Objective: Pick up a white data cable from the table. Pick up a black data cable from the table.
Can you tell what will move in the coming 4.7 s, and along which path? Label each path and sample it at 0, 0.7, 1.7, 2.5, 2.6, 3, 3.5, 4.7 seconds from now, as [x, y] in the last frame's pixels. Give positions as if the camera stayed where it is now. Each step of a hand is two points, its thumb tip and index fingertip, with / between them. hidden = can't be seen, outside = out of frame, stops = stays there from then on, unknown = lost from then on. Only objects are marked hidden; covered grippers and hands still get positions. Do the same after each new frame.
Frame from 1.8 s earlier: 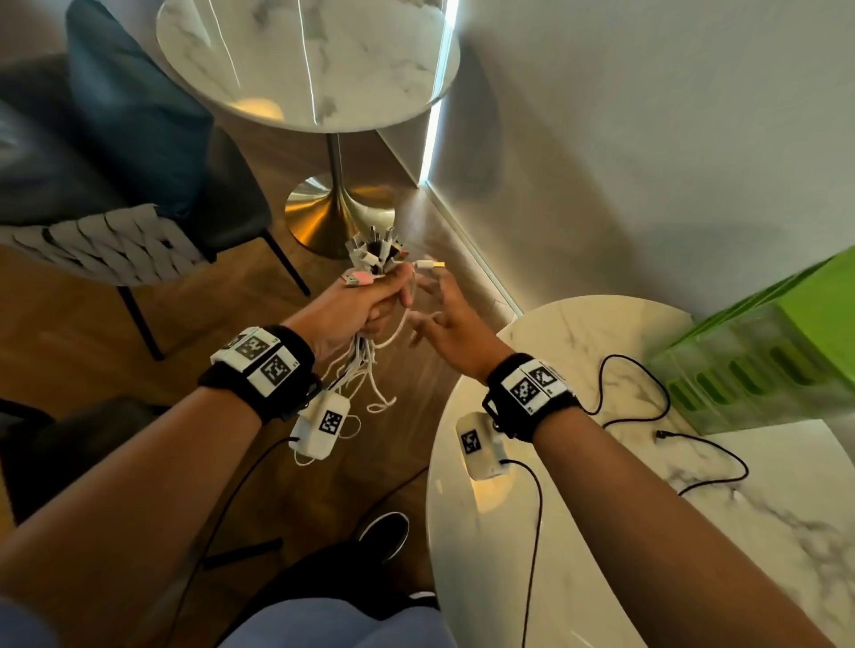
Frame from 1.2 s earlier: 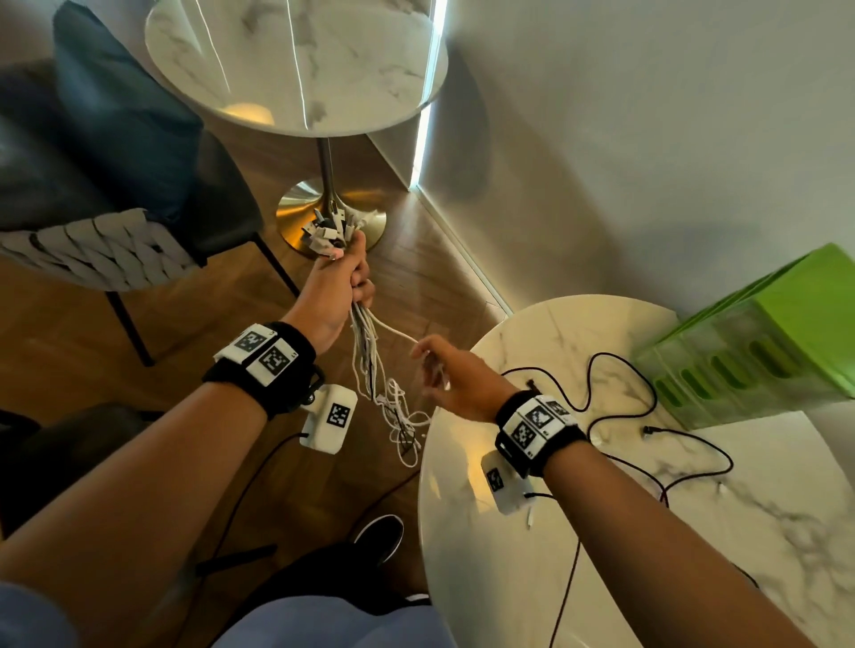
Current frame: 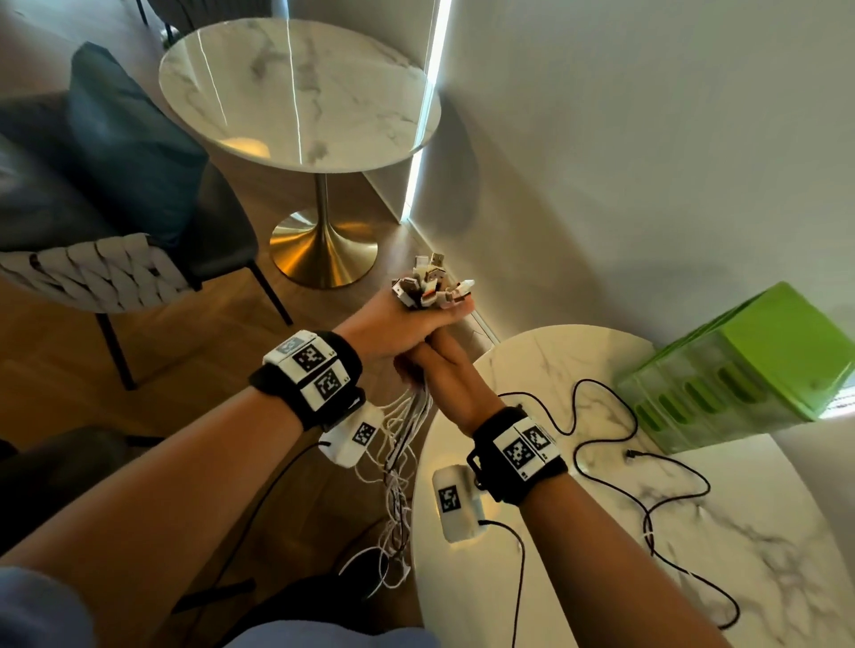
bundle of mostly white cables: [417, 367] [484, 353] [613, 501] [640, 483] [641, 483] [651, 496] [641, 502] [627, 405]
white data cable: [648, 532] [648, 532] [648, 532] [648, 532] [648, 532] [824, 626] outside outside
left hand: [471, 303]/[456, 319] [430, 307]/[412, 321] [668, 488]/[672, 513] [698, 458]/[681, 468] [686, 468]/[681, 472] [675, 509]/[666, 502] [656, 482]/[666, 495] [694, 358]/[688, 384]
right hand: [410, 346]/[402, 351] [515, 350]/[523, 359] [587, 522]/[604, 503] [616, 521]/[627, 503] [674, 521]/[686, 521] [716, 547]/[717, 551] [767, 522]/[755, 504] [670, 574]/[666, 611]

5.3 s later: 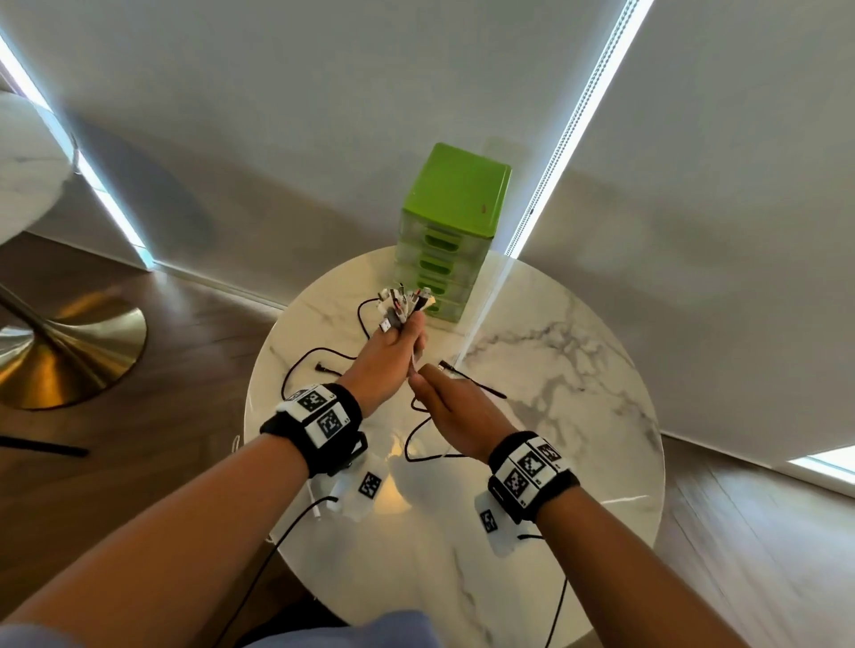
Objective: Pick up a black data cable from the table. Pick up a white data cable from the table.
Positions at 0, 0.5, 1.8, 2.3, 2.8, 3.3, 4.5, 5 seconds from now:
bundle of mostly white cables: [398, 341] [344, 305] [191, 353] [48, 452] [24, 402] outside outside outside
white data cable: [417, 371] [432, 362] [240, 353] [12, 429] [13, 395] outside outside outside
left hand: [418, 310]/[420, 345] [354, 239]/[356, 267] [206, 286]/[221, 322] [54, 354]/[76, 383] [58, 363]/[70, 377] outside/[0, 405] [6, 403]/[38, 409] outside
right hand: [413, 381]/[423, 400] [495, 413]/[505, 434] [311, 354]/[316, 352] [178, 446]/[169, 438] [147, 398]/[143, 414] [44, 383]/[47, 392] [51, 396]/[52, 397] [122, 421]/[105, 445]

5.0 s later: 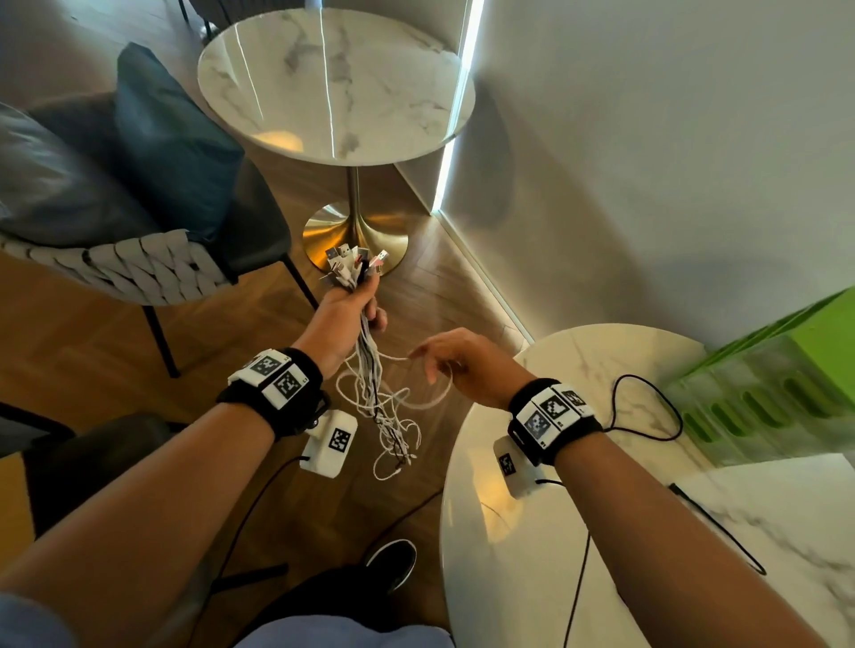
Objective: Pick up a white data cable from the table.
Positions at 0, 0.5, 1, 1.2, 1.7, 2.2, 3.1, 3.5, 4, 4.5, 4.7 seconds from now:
bundle of mostly white cables: [365, 341] [405, 337] [433, 345] [457, 351] [479, 317] [530, 392] [607, 475] [651, 462] [670, 475] [659, 481] [672, 489]
black data cable: [644, 428] [644, 428] [644, 428] [644, 428] [644, 428] [644, 428] [644, 428] [644, 428] [829, 557] outside outside
left hand: [376, 273]/[379, 295] [426, 286]/[453, 284] [470, 319]/[485, 296] [464, 393]/[477, 334] [452, 308]/[438, 303] [447, 476]/[463, 416] [699, 496]/[634, 501] [711, 479]/[694, 471] [698, 503]/[692, 490] [688, 479]/[685, 470] [689, 469]/[702, 474]
right hand: [436, 363]/[421, 375] [384, 336]/[384, 299] [434, 317]/[416, 324] [455, 317]/[462, 331] [483, 298]/[476, 320] [565, 335]/[593, 353] [544, 456]/[554, 459] [603, 497]/[634, 455] [713, 525]/[706, 504] [819, 485]/[816, 487] [796, 496]/[795, 482]

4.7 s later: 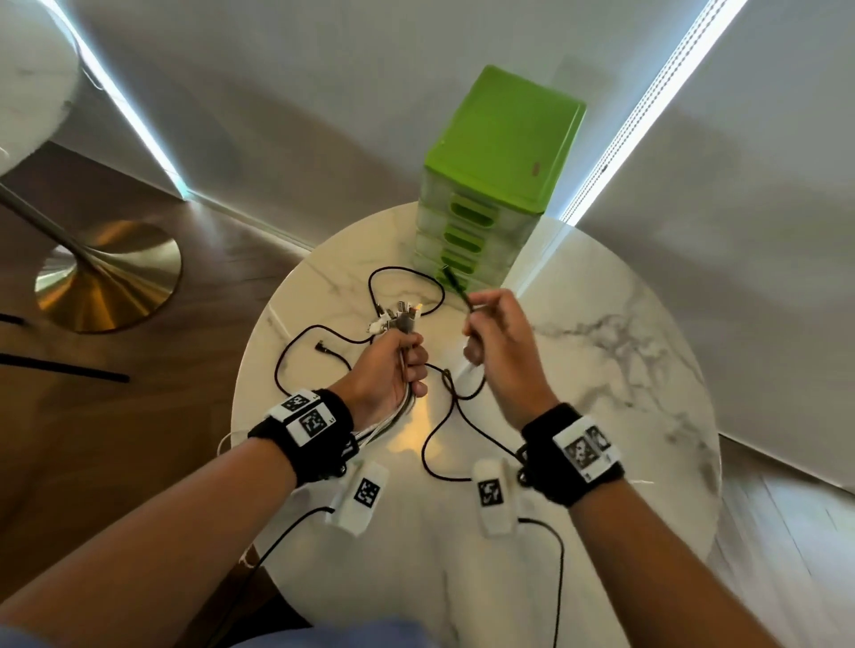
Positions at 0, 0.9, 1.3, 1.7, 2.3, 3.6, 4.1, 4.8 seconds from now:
bundle of mostly white cables: [402, 371] [329, 374] [302, 379] [338, 386] [233, 369] [302, 365] [240, 340] [310, 352]
black data cable: [448, 381] outside hidden hidden hidden hidden hidden hidden
left hand: [412, 342]/[415, 342] [339, 283]/[339, 337] [324, 295]/[330, 330] [377, 338]/[376, 395] [246, 250]/[242, 294] [327, 295]/[350, 314] [267, 256]/[264, 279] [351, 302]/[345, 327]
right hand: [479, 316]/[467, 306] [408, 468]/[411, 503] [464, 432]/[463, 462] [370, 407]/[359, 418] [414, 484]/[433, 525] [334, 431]/[340, 454] [395, 419]/[418, 454] [334, 340]/[348, 355]

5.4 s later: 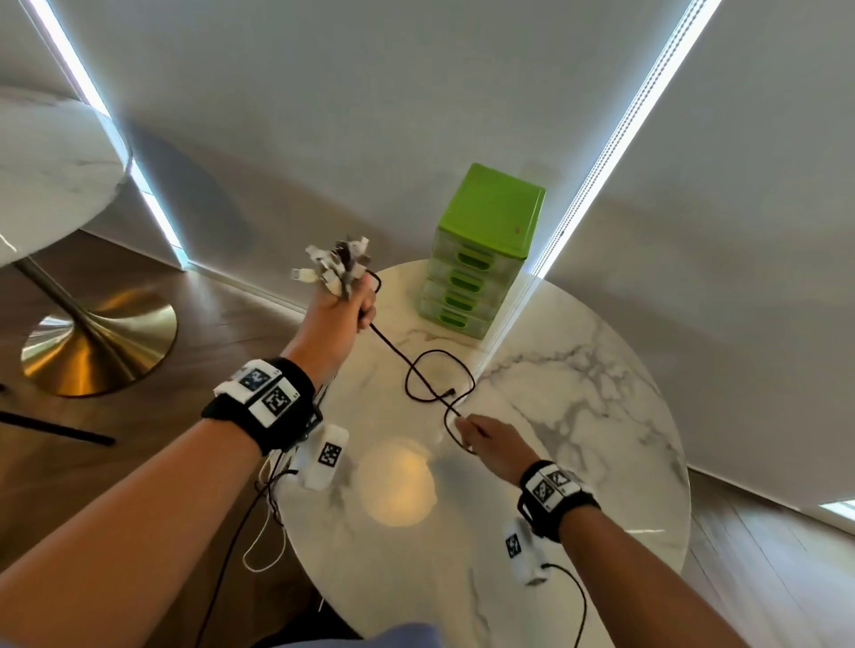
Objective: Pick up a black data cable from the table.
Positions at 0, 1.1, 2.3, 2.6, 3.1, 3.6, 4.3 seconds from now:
bundle of mostly white cables: [334, 321] [411, 366] [364, 357] [330, 340] [163, 362] [13, 431] [11, 426]
black data cable: [425, 381] [452, 384] [396, 361] [380, 345] [221, 378] [134, 426] [169, 402]
left hand: [364, 275]/[364, 285] [442, 353]/[439, 370] [392, 316]/[402, 331] [361, 302]/[355, 317] [176, 289]/[181, 314] [35, 347]/[43, 370] [24, 337]/[50, 337]
right hand: [455, 419]/[468, 448] [426, 389]/[428, 408] [397, 333]/[399, 343] [396, 362]/[394, 367] [276, 392]/[266, 397] [249, 459]/[230, 443] [184, 422]/[186, 427]

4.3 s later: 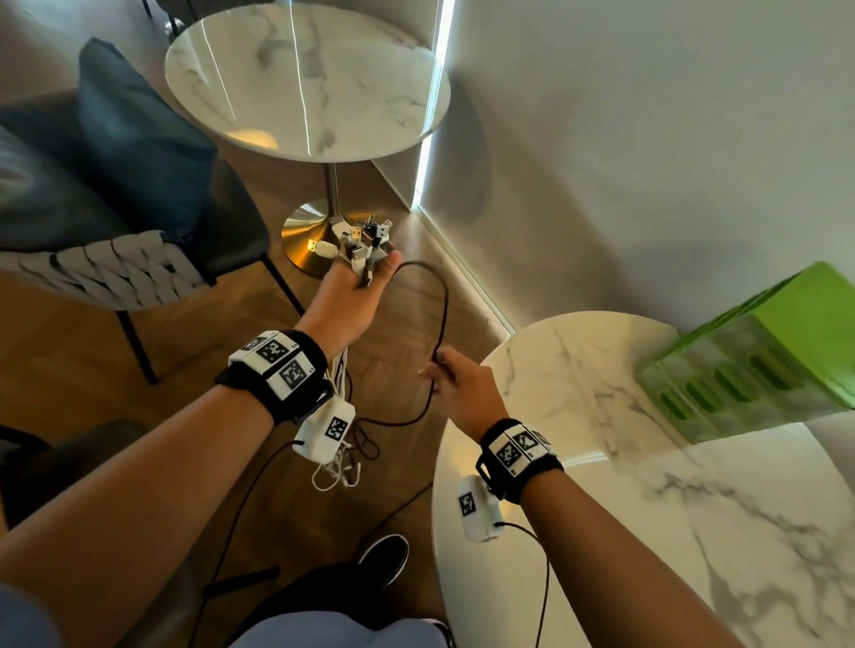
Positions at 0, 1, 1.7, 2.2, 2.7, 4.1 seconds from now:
bundle of mostly white cables: [351, 307] [373, 325] [382, 342] [391, 343] [366, 329] [461, 348]
black data cable: [438, 347] [461, 360] [430, 353] [422, 371] [426, 371] hidden
left hand: [397, 249]/[401, 254] [415, 248]/[412, 271] [419, 262]/[416, 287] [436, 280]/[427, 301] [404, 253]/[407, 267] [511, 325]/[488, 236]
right hand: [428, 364]/[427, 370] [453, 381]/[449, 390] [466, 313]/[453, 316] [456, 367]/[451, 334] [463, 364]/[446, 370] [434, 345]/[434, 363]

